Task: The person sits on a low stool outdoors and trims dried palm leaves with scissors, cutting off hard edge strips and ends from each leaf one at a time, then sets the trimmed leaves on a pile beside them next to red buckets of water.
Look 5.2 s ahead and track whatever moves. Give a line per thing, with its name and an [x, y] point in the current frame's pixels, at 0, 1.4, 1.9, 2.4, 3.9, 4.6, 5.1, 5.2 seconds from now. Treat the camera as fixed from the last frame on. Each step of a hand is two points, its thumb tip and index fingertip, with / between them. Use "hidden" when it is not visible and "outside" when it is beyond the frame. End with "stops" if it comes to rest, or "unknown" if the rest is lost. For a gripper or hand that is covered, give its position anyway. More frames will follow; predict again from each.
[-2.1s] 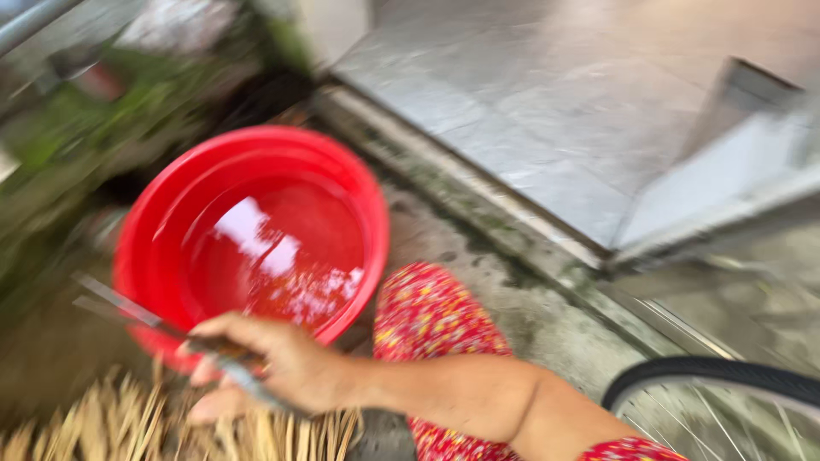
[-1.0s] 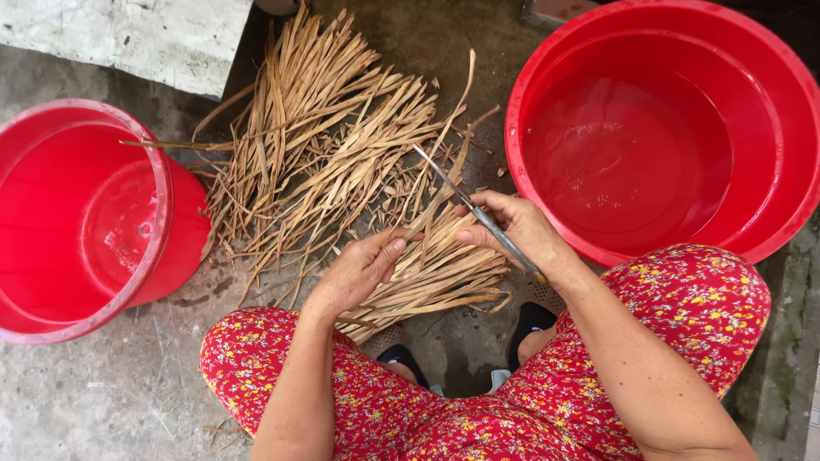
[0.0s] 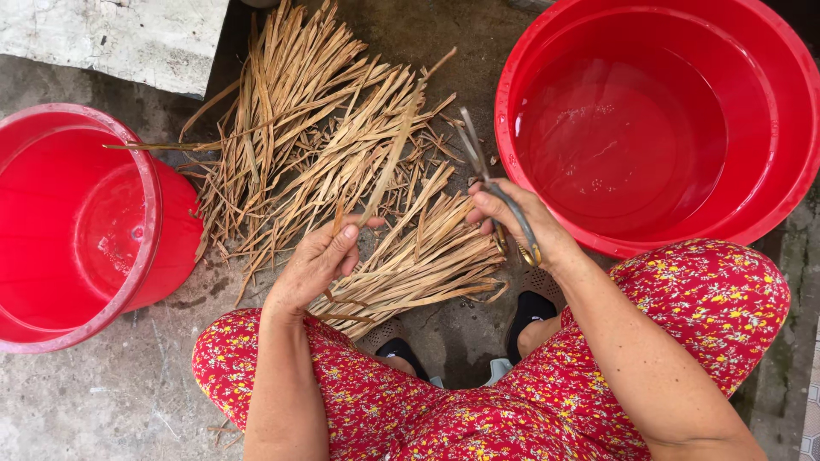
metal scissors: [488, 183] [515, 158] [503, 156] [508, 154] [536, 158] [528, 164] [473, 223] [472, 224]
single dried palm leaf: [374, 205] [315, 187] hidden hidden hidden hidden hidden hidden
forked dried palm leaf: hidden [412, 219] [404, 202] [411, 210] [654, 276] [548, 260] [568, 250] [582, 252]
left hand: [356, 227]/[381, 224] [277, 178]/[272, 192] [402, 228]/[389, 214] [398, 222]/[396, 221] [459, 259]/[459, 249] [424, 239]/[433, 225] [450, 240]/[456, 226] [454, 240]/[461, 230]
right hand: [479, 194]/[470, 194] [502, 170]/[494, 170] [490, 170]/[485, 169] [494, 172]/[488, 170] [489, 225]/[501, 166] [499, 222]/[510, 167] [453, 270]/[474, 207] [453, 268]/[475, 207]

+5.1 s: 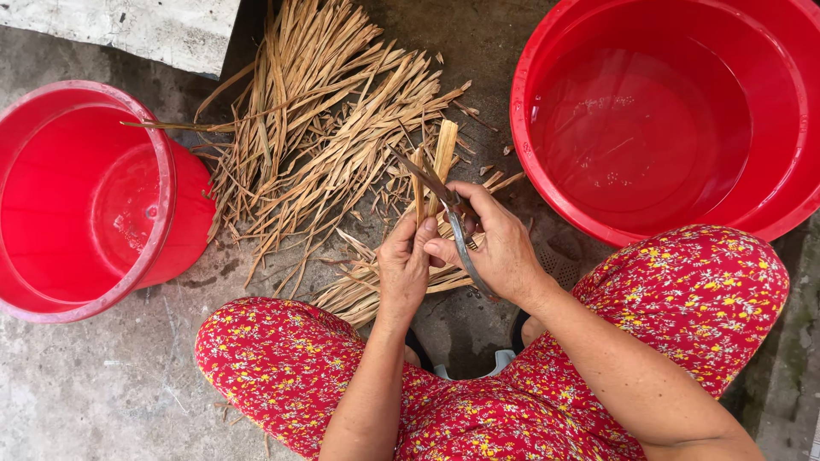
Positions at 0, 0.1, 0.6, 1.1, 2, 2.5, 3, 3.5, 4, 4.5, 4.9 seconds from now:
metal scissors: [448, 205] [448, 206] [446, 204] [527, 150] [487, 175] [436, 210] [428, 221] [441, 215] [421, 218] [520, 155] [398, 270]
forked dried palm leaf: [429, 199] [435, 199] [423, 207] [449, 213] [421, 243] [351, 226] [365, 244] [374, 251] [364, 243] [426, 220] [222, 208]
left hand: [429, 222]/[438, 210] [433, 223]/[442, 213] [432, 227]/[440, 215] [441, 235]/[448, 216] [452, 246]/[453, 228] [401, 219]/[405, 212] [410, 224]/[409, 221] [421, 228]/[426, 224] [395, 219]/[406, 213] [404, 220]/[447, 227] [303, 196]/[318, 175]
right hand: [426, 249]/[451, 190] [425, 248]/[452, 190] [430, 238]/[445, 195] [481, 190]/[502, 150] [454, 214]/[469, 170] [415, 259]/[437, 191] [407, 270]/[432, 205] [419, 242]/[431, 210] [413, 267]/[420, 215] [462, 210]/[480, 170] [414, 301]/[395, 274]

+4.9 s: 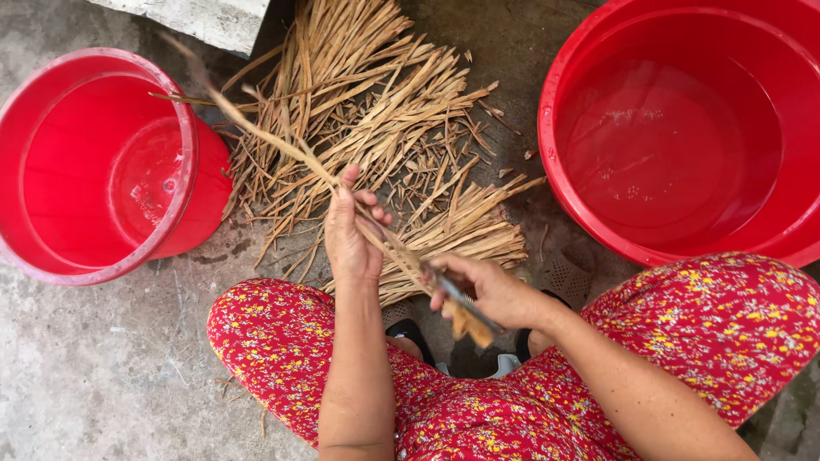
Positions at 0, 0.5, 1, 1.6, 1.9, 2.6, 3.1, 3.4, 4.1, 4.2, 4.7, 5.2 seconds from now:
metal scissors: [429, 271] [438, 269] [445, 234] [451, 224] [492, 193] [509, 180] [563, 157] [566, 153] [553, 153] [553, 154] [549, 156] [561, 157]
forked dried palm leaf: [352, 205] [328, 231] [381, 266] [392, 268] [384, 258] [359, 244] [263, 96] [364, 175] [380, 163] stops
forked dried palm leaf: hidden hidden hidden hidden hidden hidden hidden [430, 203] [444, 180] [440, 175] [434, 182] [456, 171]
left hand: [341, 189]/[356, 170] [305, 186]/[320, 165] [383, 204]/[386, 180] [410, 208]/[417, 200] [397, 206]/[408, 193] [341, 177]/[361, 172] [185, 88]/[177, 57] [345, 188]/[330, 190] [438, 206]/[436, 203] [432, 202]/[429, 198] [429, 210]/[422, 202] [438, 180]/[439, 169]
right hand: [443, 304]/[425, 275] [456, 300]/[433, 261] [446, 280]/[451, 226] [450, 261]/[457, 231] [473, 219]/[484, 191] [505, 189]/[491, 190] [572, 166]/[536, 162] [573, 166]/[538, 163] [552, 166]/[530, 166] [552, 168]/[531, 166] [546, 171]/[528, 169] [527, 181]/[536, 163]

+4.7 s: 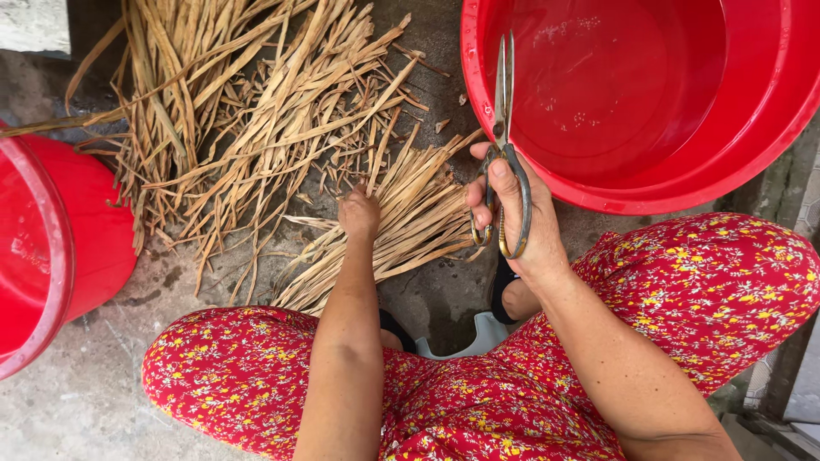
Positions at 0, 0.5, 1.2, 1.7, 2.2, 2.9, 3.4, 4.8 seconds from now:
metal scissors: [500, 138] [515, 140] [499, 191] [500, 197] [521, 199] [447, 243] [425, 259] [515, 211]
forked dried palm leaf: [370, 186] [392, 224] hidden hidden hidden outside outside hidden
left hand: [374, 191]/[364, 182] [374, 172]/[373, 157] [456, 280]/[430, 225] [446, 273]/[445, 260] [451, 277]/[445, 260] [391, 262]/[397, 254] [394, 263]/[401, 256] [406, 260]/[416, 255]
right hand: [500, 163]/[477, 153] [480, 180]/[485, 148] [456, 253]/[466, 194] [457, 263]/[471, 199] [462, 267]/[492, 201] [427, 313]/[444, 218] [416, 325]/[429, 242] [484, 264]/[483, 212]

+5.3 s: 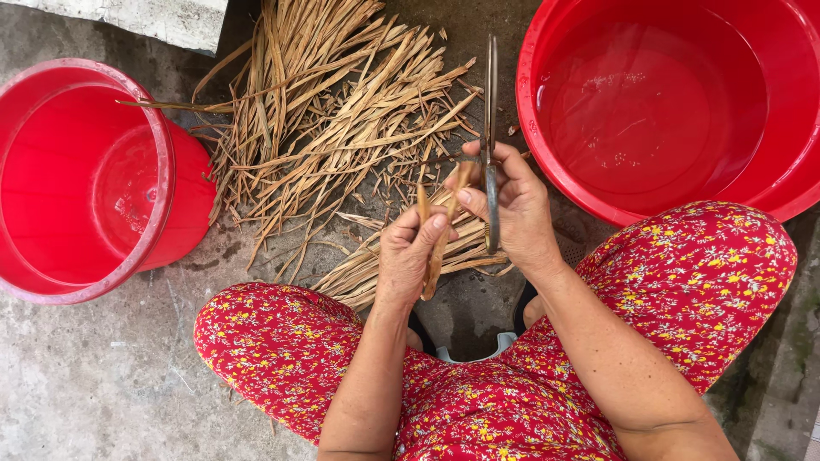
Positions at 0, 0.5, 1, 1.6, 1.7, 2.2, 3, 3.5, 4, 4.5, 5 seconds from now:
metal scissors: [488, 154] [438, 187] [436, 192] [435, 193] [434, 193] [435, 195] [453, 178] [450, 188] [465, 182] [403, 276] [447, 190]
forked dried palm leaf: [436, 230] [410, 228] [412, 228] [411, 228] [411, 229] [410, 230] [402, 223] [435, 175] [444, 226] [312, 197] [331, 184]
left hand: [439, 218]/[447, 211] [410, 202]/[411, 191] [414, 201]/[413, 193] [412, 202]/[407, 185] [413, 203]/[408, 184] [412, 204]/[407, 183] [399, 200]/[403, 183] [392, 204]/[401, 195] [384, 186]/[413, 177] [294, 177]/[307, 156] [334, 180]/[328, 152]
right hand: [461, 194]/[471, 149] [419, 236]/[446, 177] [417, 236]/[440, 189] [416, 234]/[437, 188] [416, 239]/[439, 190] [420, 233]/[435, 193] [426, 217]/[438, 181] [425, 215]/[433, 193] [440, 236]/[440, 206] [420, 305]/[398, 276] [441, 230]/[441, 181]

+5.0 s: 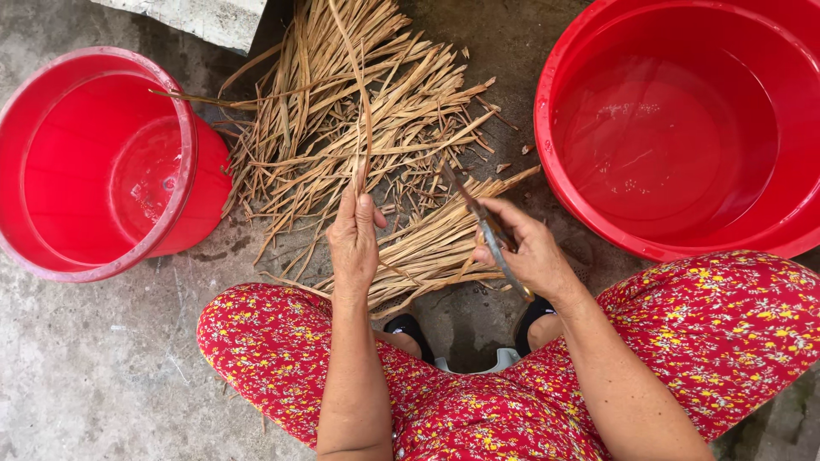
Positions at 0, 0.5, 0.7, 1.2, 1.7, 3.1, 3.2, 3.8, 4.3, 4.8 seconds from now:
metal scissors: [480, 215] [455, 229] [454, 223] [514, 185] [529, 170] [546, 164] [543, 165] [554, 161] stops
forked dried palm leaf: [361, 199] [390, 205] [403, 209] [390, 214] [400, 234] hidden hidden hidden hidden hidden
long dried palm leaf strip: hidden hidden hidden hidden hidden hidden hidden [438, 214] [436, 228] [432, 230]
left hand: [366, 195]/[361, 166] [397, 207]/[393, 175] [409, 215]/[410, 184] [404, 212]/[403, 188] [408, 232]/[415, 217] [489, 264]/[499, 268] [571, 413]/[585, 408] [573, 355]/[608, 359] [434, 228]/[431, 224] [429, 227]/[423, 227]
right hand: [471, 256]/[473, 205] [455, 270]/[455, 222] [456, 262]/[457, 222] [492, 214]/[498, 182] [515, 189]/[511, 178] [534, 180]/[525, 173] [535, 180]/[524, 174] [549, 177]/[535, 168] stops

